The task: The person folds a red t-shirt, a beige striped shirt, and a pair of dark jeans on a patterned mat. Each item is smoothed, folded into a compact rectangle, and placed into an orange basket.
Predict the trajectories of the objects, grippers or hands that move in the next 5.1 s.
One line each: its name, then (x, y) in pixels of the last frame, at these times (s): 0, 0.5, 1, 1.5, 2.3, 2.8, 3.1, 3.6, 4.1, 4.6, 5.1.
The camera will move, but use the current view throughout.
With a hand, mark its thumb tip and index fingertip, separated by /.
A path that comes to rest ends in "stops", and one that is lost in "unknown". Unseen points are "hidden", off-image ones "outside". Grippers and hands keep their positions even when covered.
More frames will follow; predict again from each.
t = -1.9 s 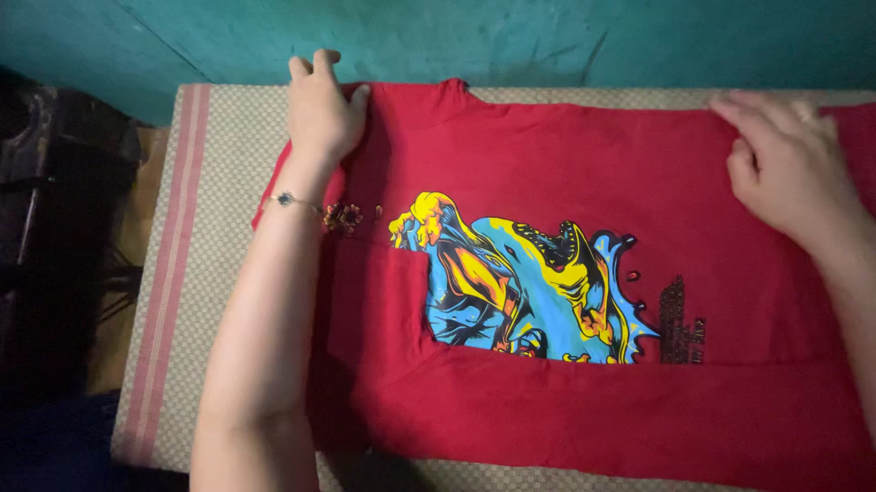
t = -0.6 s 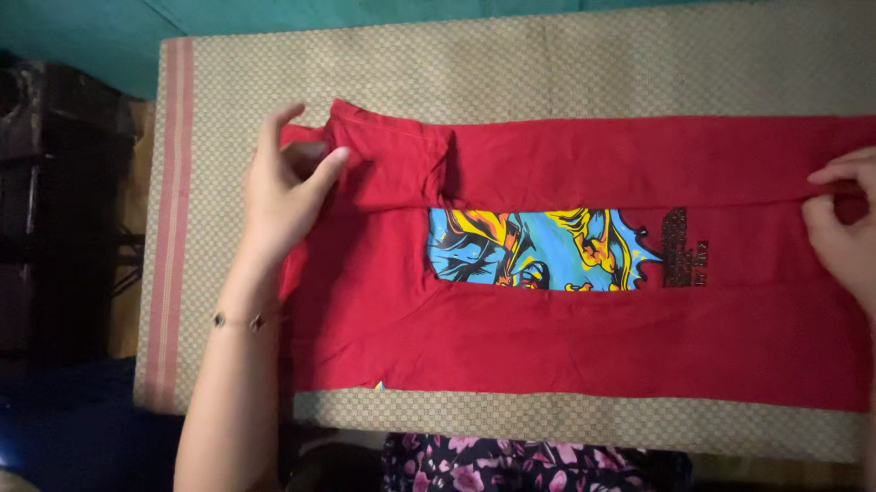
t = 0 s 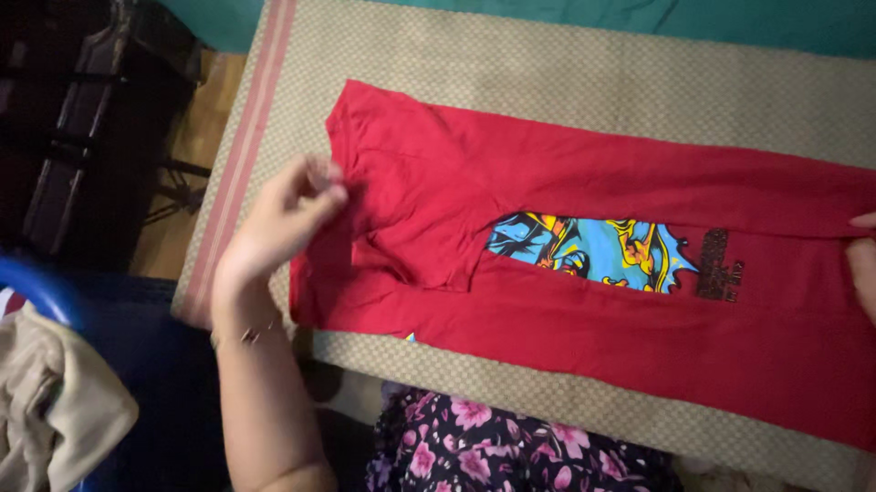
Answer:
red t-shirt: (582, 260) (597, 255) (587, 262) (589, 253) (599, 248) (579, 259) (579, 259) (581, 268) (586, 261) (585, 252) (585, 252)
left hand: (343, 196)/(338, 185) (374, 95)/(359, 70) (357, 106)/(365, 93) (361, 106)/(366, 90) (360, 109)/(366, 90) (387, 139)/(392, 115) (374, 121)/(384, 103) (378, 113)/(375, 107) (375, 98)/(372, 87) (599, 230)/(610, 165) (589, 234)/(604, 170)
right hand: (849, 240)/(842, 239) (874, 261)/(863, 252) (842, 292)/(868, 252) (624, 286)/(637, 225) (441, 313)/(428, 281) (628, 239)/(634, 181) outside outside outside (594, 242)/(604, 186) (741, 215)/(773, 167)

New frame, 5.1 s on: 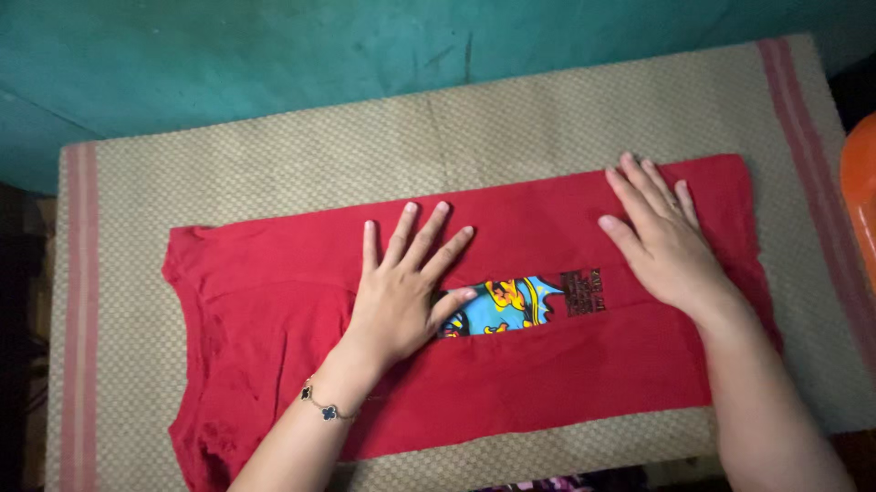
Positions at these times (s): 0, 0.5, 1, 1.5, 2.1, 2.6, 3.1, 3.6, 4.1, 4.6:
left hand: (477, 294)/(467, 226) (484, 305)/(473, 231) (461, 277)/(469, 260) (493, 307)/(492, 240) (444, 252)/(422, 193) (437, 257)/(411, 193) (458, 274)/(446, 215) (513, 349)/(503, 330) (513, 348)/(515, 319) (464, 413)/(446, 351)
right hand: (603, 220)/(612, 166) (604, 241)/(618, 173) (705, 260)/(697, 231) (633, 268)/(632, 212) (725, 159)/(771, 136) (719, 162)/(750, 146) (687, 182)/(717, 150) (710, 270)/(707, 236) (712, 283)/(731, 256) (694, 287)/(751, 260)

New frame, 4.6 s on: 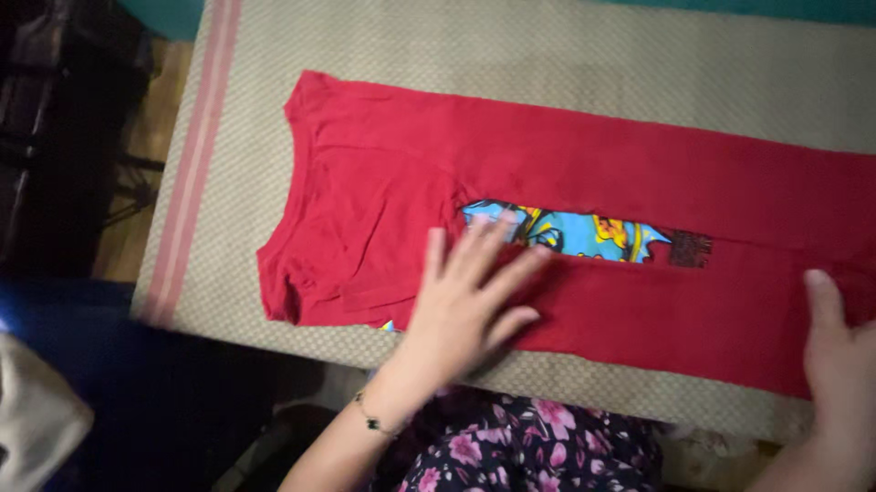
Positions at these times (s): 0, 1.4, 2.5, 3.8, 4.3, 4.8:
red t-shirt: (575, 235) (545, 234) (542, 224) (475, 223) (412, 214) (419, 210)
left hand: (526, 314)/(530, 249) (266, 250)/(245, 243) (692, 329)/(704, 279) (455, 178)/(495, 120) (280, 188)/(336, 164) (321, 211)/(309, 172)
right hand: (785, 272)/(858, 262) (422, 358)/(386, 291) (820, 300)/(864, 291) (589, 127)/(570, 105) (340, 175)/(339, 144) (411, 183)/(400, 115)

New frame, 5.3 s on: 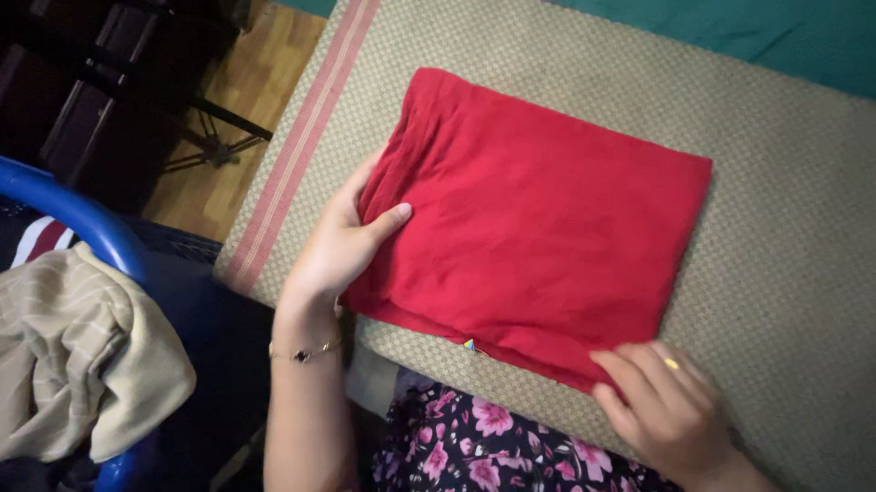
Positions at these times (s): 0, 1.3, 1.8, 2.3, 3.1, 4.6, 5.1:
red t-shirt: (527, 230) (522, 247) (528, 253) (531, 245) (531, 245) outside (679, 261)
left hand: (410, 210)/(396, 145) (406, 165)/(371, 123) (412, 122)/(389, 127) (418, 141)/(400, 129) (493, 295)/(470, 227) (710, 133)/(716, 134) (640, 142)/(609, 117)
right hand: (603, 382)/(605, 356) (640, 155)/(645, 161) (536, 213)/(550, 158) (535, 217)/(556, 156) (519, 367)/(534, 288) (829, 430)/outside (837, 223)/(827, 221)

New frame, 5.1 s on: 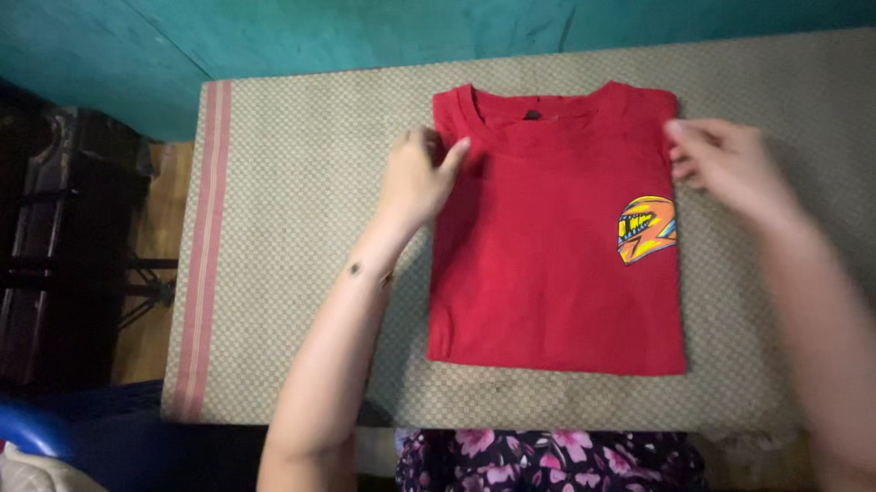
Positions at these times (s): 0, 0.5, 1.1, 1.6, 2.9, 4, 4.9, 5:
left hand: (470, 150)/(441, 140) (446, 124)/(428, 102) (434, 295)/(398, 261) (440, 316)/(396, 279) (450, 129)/(425, 122) (435, 313)/(420, 319) (437, 319)/(407, 302) (442, 328)/(410, 307)
right hand: (677, 141)/(676, 140) (706, 121)/(690, 137) (641, 297)/(661, 305) (670, 321)/(672, 339) (656, 132)/(656, 136) (638, 327)/(673, 312) (668, 373)/(697, 354) (675, 377)/(705, 350)

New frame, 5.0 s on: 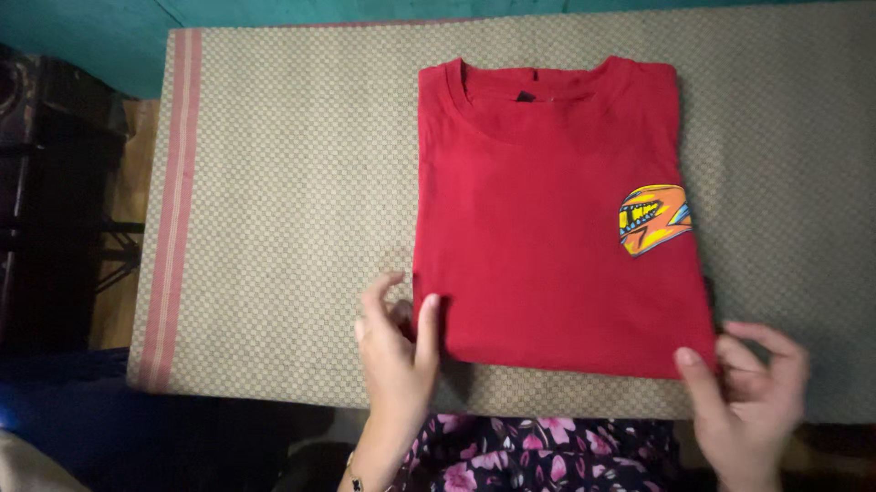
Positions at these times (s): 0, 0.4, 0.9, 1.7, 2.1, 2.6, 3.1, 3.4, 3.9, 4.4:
red t-shirt: (557, 219) (550, 218) (550, 218) (547, 215) (554, 222) (660, 215) (841, 267) outside outside outside
left hand: (432, 304)/(398, 282) (558, 293)/(545, 232) (516, 249)/(488, 179) (459, 160)/(424, 150) (461, 179)/(446, 156) (553, 191)/(551, 133) (721, 213)/(738, 151) outside outside outside
right hand: (674, 356)/(707, 328) (579, 300)/(610, 232) (567, 235)/(620, 154) (636, 193)/(675, 190) (624, 202)/(621, 201) (706, 255)/(709, 231) (778, 344)/(768, 335) outside outside outside

